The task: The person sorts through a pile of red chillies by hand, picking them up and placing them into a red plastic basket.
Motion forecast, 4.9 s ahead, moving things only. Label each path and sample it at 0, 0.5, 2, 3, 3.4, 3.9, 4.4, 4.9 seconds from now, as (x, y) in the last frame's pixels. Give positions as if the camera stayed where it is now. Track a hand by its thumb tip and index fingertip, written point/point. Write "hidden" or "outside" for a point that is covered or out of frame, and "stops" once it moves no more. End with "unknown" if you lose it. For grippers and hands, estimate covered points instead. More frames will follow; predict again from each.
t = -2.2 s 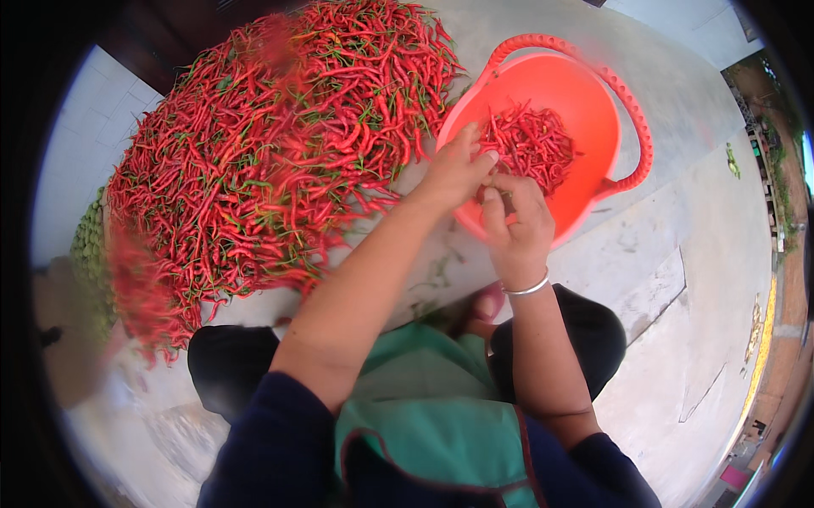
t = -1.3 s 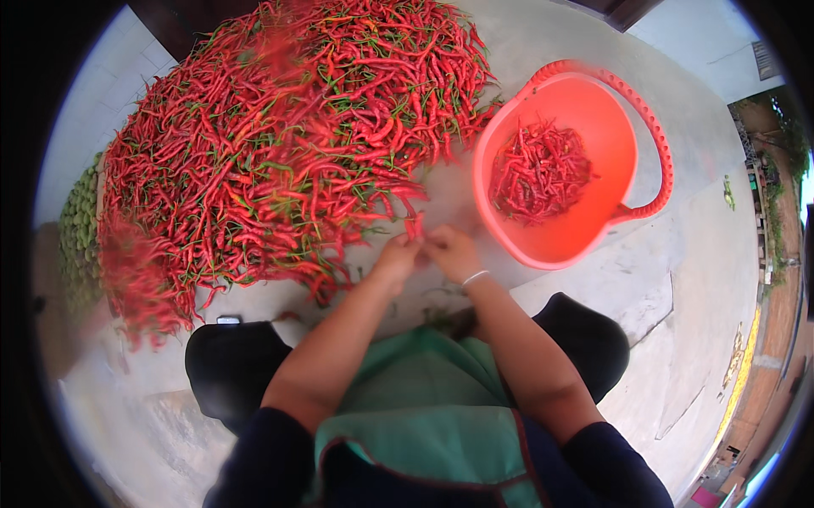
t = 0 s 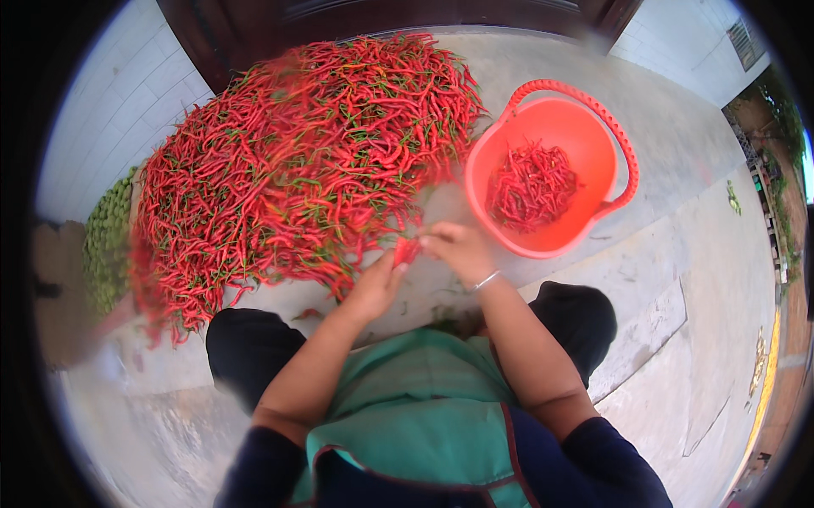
bunch of red chillies: hidden hidden hidden (400, 198) (377, 210) (382, 229) (404, 235) (406, 244)
left hand: (407, 268)/(405, 255) (403, 268)/(391, 264) (443, 174)/(440, 174) (400, 201)/(400, 196) (355, 196)/(363, 190) (377, 207)/(382, 210) (410, 241)/(400, 241) (412, 229)/(417, 229)
right hand: (422, 238)/(420, 236) (421, 248)/(420, 247) (459, 256)/(455, 249) (418, 216)/(417, 213) (405, 209)/(404, 202) (428, 231)/(428, 235) (421, 220)/(423, 216) (414, 249)/(414, 252)

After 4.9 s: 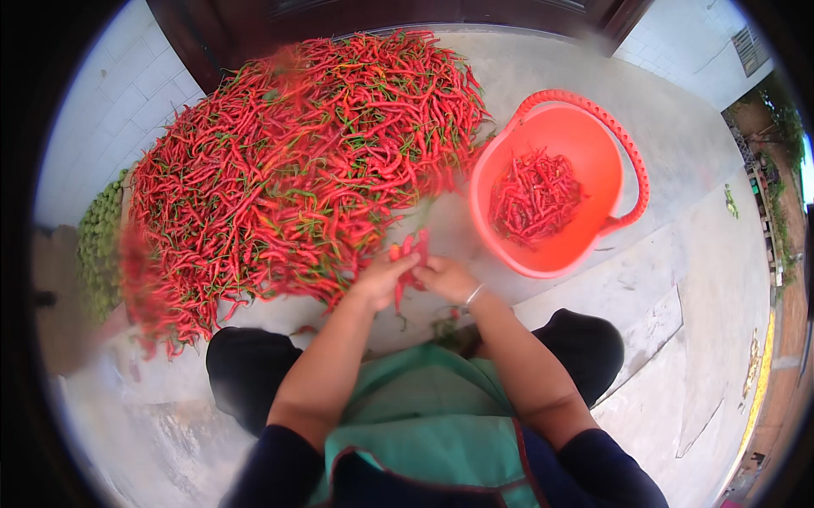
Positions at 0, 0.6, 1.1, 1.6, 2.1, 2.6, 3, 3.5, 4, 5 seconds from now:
black smartphone: (251, 333) (251, 333) (251, 333) (251, 333) (251, 333) (251, 333) (251, 333) (251, 333) (255, 338) (263, 346)
bunch of red chillies: (407, 264) (395, 284) (412, 306) (407, 301) (422, 305) hidden hidden hidden hidden hidden
long red chilli: hidden hidden hidden hidden hidden hidden (376, 264) (395, 260) (448, 228) hidden
left hand: (413, 249)/(418, 248) (405, 284)/(410, 275) (420, 311)/(429, 303) (420, 293)/(426, 289) (439, 289)/(443, 291) (409, 242)/(409, 241) (358, 280)/(351, 271) (383, 265)/(374, 256) (449, 206)/(447, 196) (270, 357)/(243, 348)
right hand: (415, 269)/(414, 271) (413, 272)/(409, 264) (424, 269)/(407, 270) (427, 265)/(418, 264) (457, 257)/(458, 251) (464, 270)/(465, 269) (403, 266)/(405, 258) (416, 261)/(418, 256) (482, 275)/(478, 269) (230, 309)/(230, 304)

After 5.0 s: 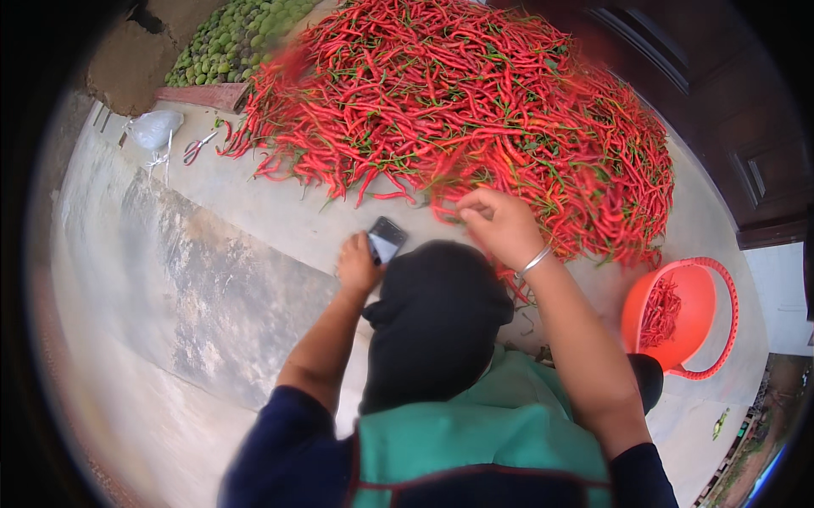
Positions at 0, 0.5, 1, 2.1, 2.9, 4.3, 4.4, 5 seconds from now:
black smartphone: (379, 246) (375, 247) (361, 242) (334, 226) (376, 225) stops
bunch of red chillies: hidden hidden hidden hidden (503, 279) (501, 268) (501, 270) (573, 297)
left hand: (378, 262)/(358, 233) (385, 259)/(368, 227) (377, 253)/(358, 220) (343, 240)/(324, 209) (455, 249)/(449, 245) (492, 271)/(500, 253) (492, 270)/(498, 254) (584, 286)/(577, 291)
right hand: (465, 212)/(463, 206) (461, 201)/(459, 194) (469, 204)/(467, 198) (474, 207)/(471, 200) (535, 300)/(536, 294) (515, 275)/(517, 270) (519, 274)/(520, 271) (600, 294)/(590, 289)

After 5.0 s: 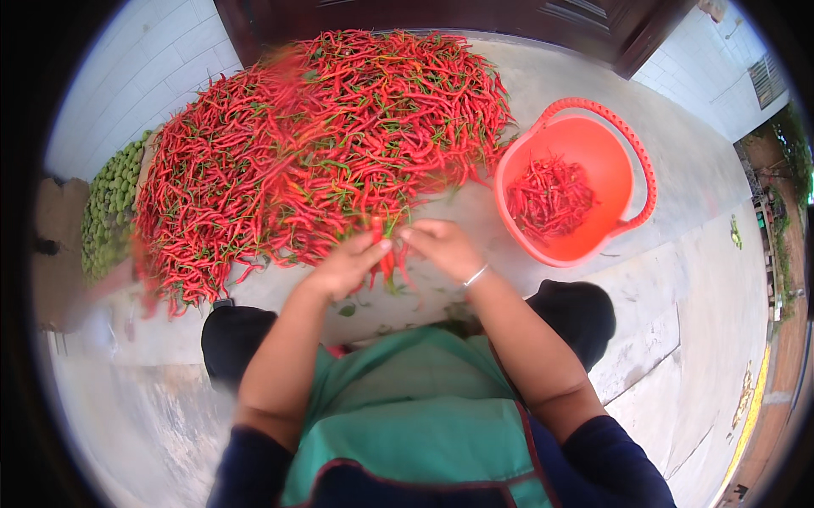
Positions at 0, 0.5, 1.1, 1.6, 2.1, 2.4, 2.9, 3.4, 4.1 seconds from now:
bunch of red chillies: (388, 257) (397, 276) (421, 278) hidden hidden hidden hidden hidden hidden
bunch of red chillies: hidden hidden hidden hidden (356, 275) (366, 256) (401, 266) (403, 278) (436, 271)
left hand: (386, 240)/(395, 247) (403, 240)/(416, 261) (433, 264)/(433, 267) (446, 202)/(447, 205) (339, 279)/(345, 260) (346, 257)/(343, 241) (404, 254)/(417, 256) (416, 259)/(423, 267) (450, 253)/(451, 265)
right hand: (408, 235)/(400, 237) (416, 245)/(409, 250) (440, 253)/(443, 250) (453, 264)/(457, 262) (365, 265)/(374, 263) (382, 239)/(384, 237) (419, 236)/(408, 238) (421, 250)/(418, 243) (472, 232)/(472, 227)

